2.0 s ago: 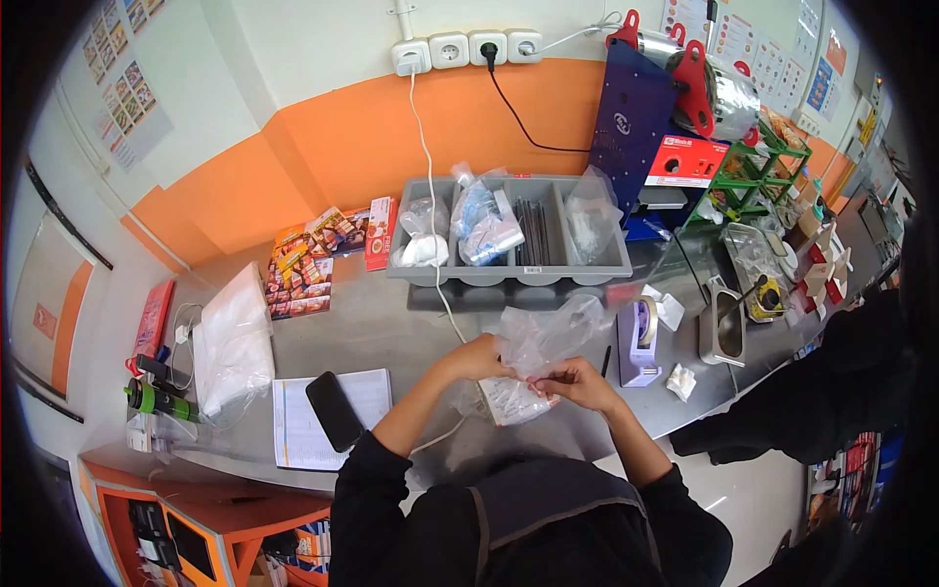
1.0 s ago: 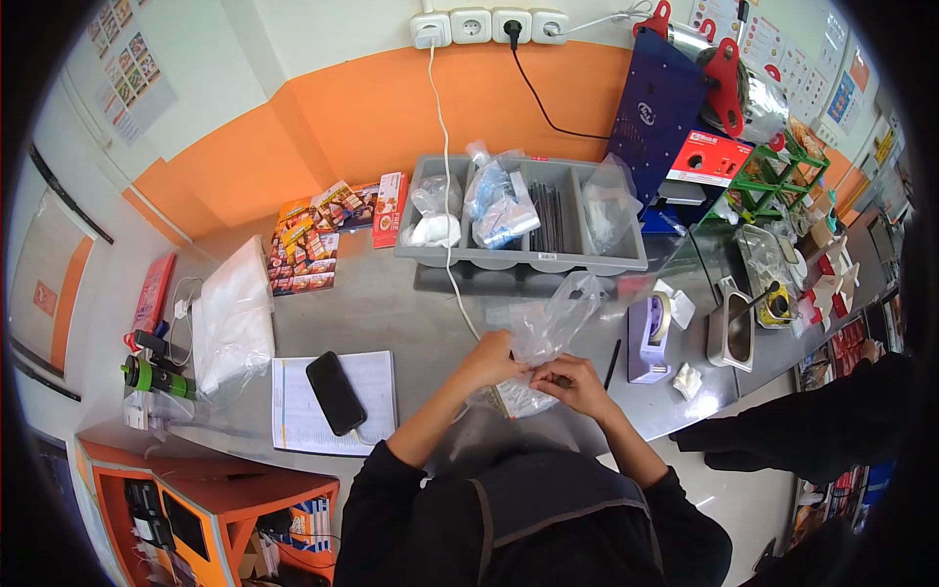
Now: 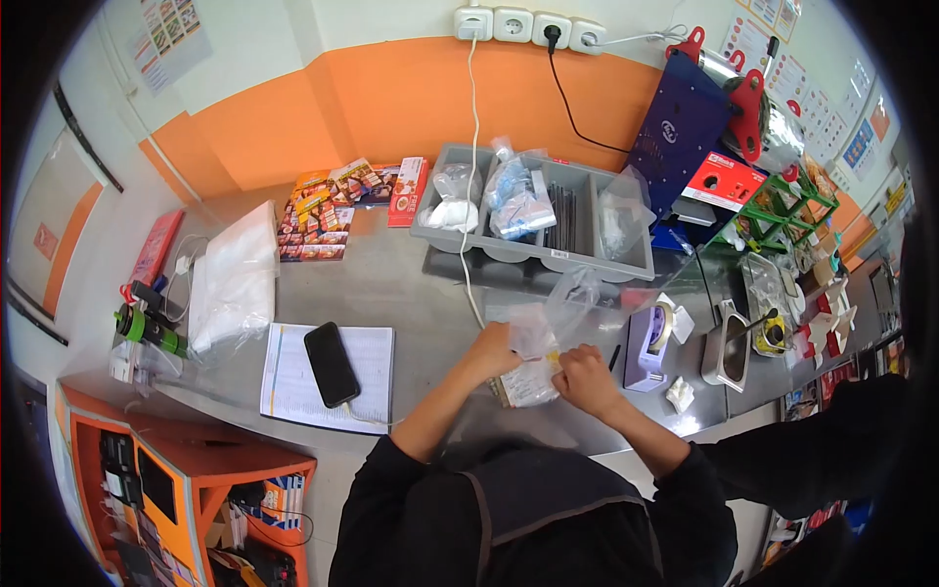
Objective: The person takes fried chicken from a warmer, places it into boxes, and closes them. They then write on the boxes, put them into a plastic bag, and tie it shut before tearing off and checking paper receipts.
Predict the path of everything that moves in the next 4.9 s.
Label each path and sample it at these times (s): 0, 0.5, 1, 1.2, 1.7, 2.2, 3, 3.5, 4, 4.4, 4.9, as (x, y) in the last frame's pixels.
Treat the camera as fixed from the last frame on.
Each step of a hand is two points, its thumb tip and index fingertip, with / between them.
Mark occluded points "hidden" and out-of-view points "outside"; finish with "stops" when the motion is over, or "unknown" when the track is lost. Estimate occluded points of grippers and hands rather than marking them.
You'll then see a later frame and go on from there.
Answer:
clear plastic bag with food box: (534, 361) (542, 364) (475, 359) hidden hidden hidden hidden hidden hidden hidden hidden
long paper receipt: hidden hidden (113, 482) (113, 482) (113, 482) (113, 482) (113, 482) (110, 483) (126, 486) (113, 507) (136, 571)
left hand: (536, 350)/(533, 330) (542, 385)/(555, 353) (275, 582)/(283, 566) outside outside outside outside (134, 552)/(132, 548) (128, 500)/(113, 489) (108, 517)/(111, 512) unknown
right hand: (557, 374)/(564, 367) (532, 414)/(552, 368) (444, 393)/(491, 370) (263, 453)/(266, 433) (148, 511)/(146, 507) unknown

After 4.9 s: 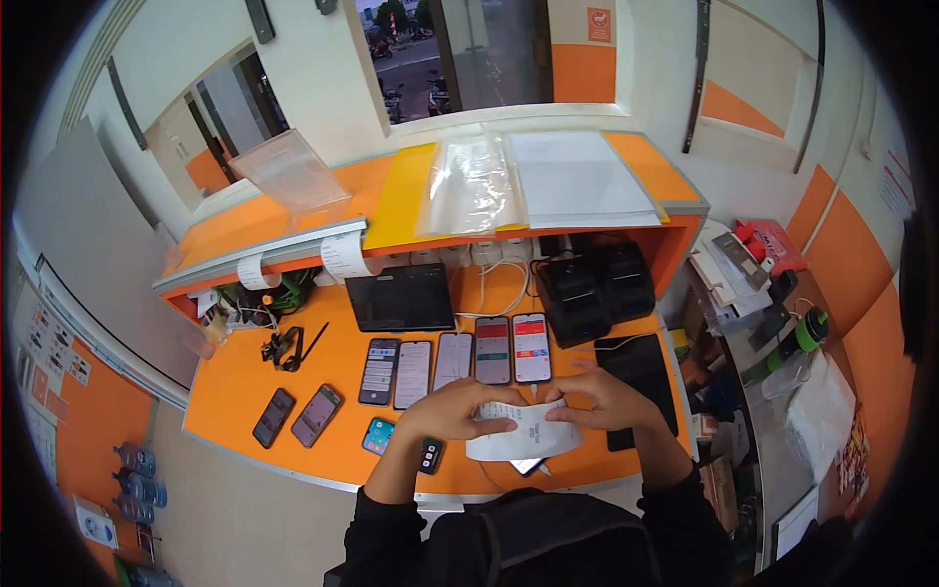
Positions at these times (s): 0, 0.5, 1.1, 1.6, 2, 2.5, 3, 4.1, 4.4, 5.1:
long paper receipt: (524, 431) (457, 425) (404, 399) (318, 417) (294, 440) (284, 469) (604, 541) hidden hidden hidden
short torn receipt slip: hidden hidden hidden (423, 347) (344, 372) (286, 347) outside hidden hidden hidden
printed order receipt: (254, 271) (254, 271) (254, 271) (254, 271) (254, 271) (253, 313) (687, 553) hidden hidden hidden
left hand: (515, 424)/(525, 406) (461, 386)/(467, 390) (382, 375)/(388, 379) (292, 389)/(297, 388) (274, 433)/(268, 426) (265, 468)/(269, 459) (672, 508)/(670, 510) unknown
right hand: (551, 413)/(550, 403) (484, 392)/(489, 380) (439, 335)/(448, 334) (437, 323)/(433, 321) (322, 331)/(323, 316) (258, 308)/(260, 300) (699, 556)/(705, 523) unknown

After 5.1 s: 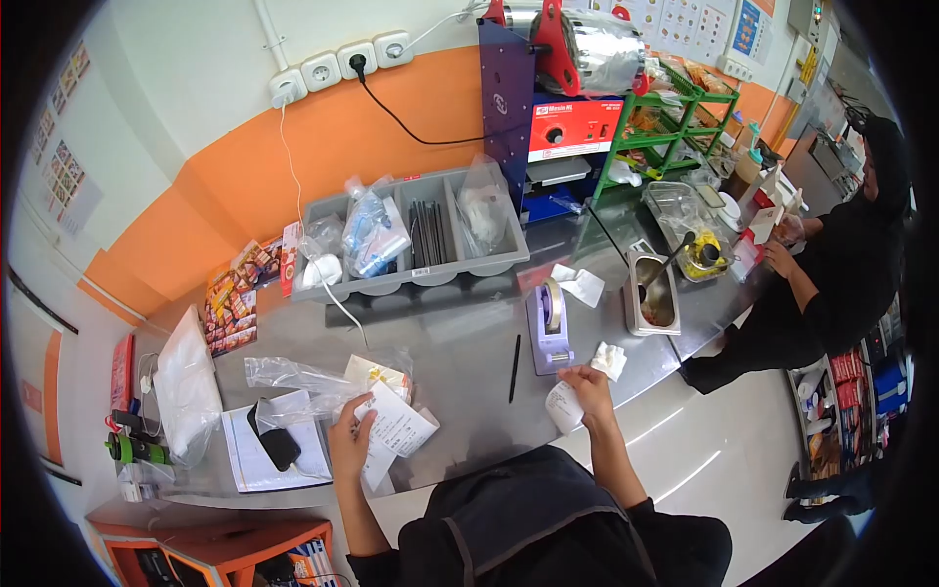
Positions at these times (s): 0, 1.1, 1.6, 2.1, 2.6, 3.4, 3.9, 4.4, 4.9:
long paper receipt: (376, 462) hidden (336, 485) (298, 529) outside hidden hidden hidden hidden
short torn receipt slip: (565, 406) (434, 387) (463, 448) (365, 542) outside hidden hidden hidden hidden
left hand: (374, 411)/(367, 394) (372, 412)/(365, 404) (317, 461)/(300, 442) (283, 536)/(246, 521) unknown
right hand: (562, 369)/(561, 372) (396, 379)/(411, 353) (413, 424)/(408, 414) (298, 516)/(298, 511) outside unknown

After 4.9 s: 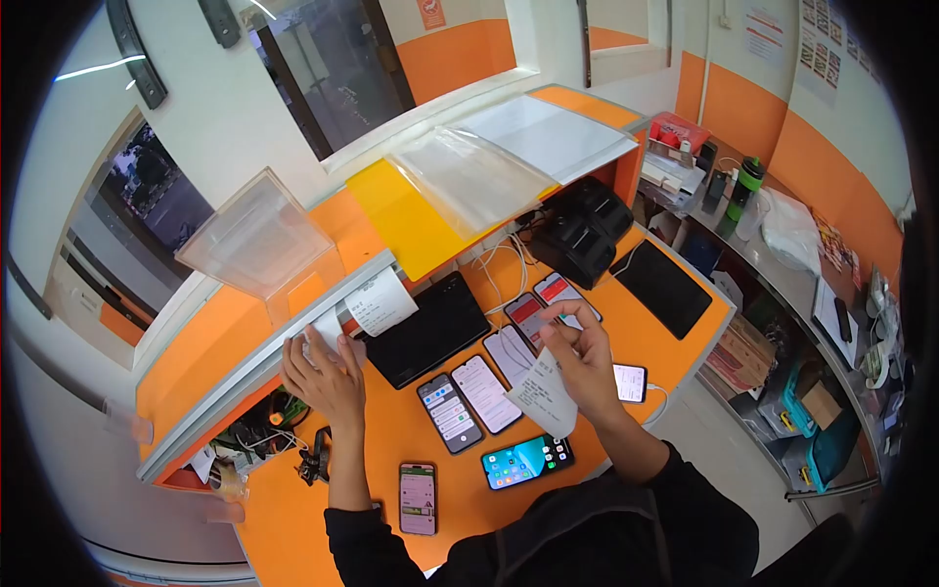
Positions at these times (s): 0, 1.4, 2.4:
short torn receipt slip: (544, 395) (875, 407) hidden
left hand: (336, 334)/(306, 325) (646, 338)/(590, 304) unknown
right hand: (545, 325)/(547, 314) (886, 364)/(887, 350) unknown

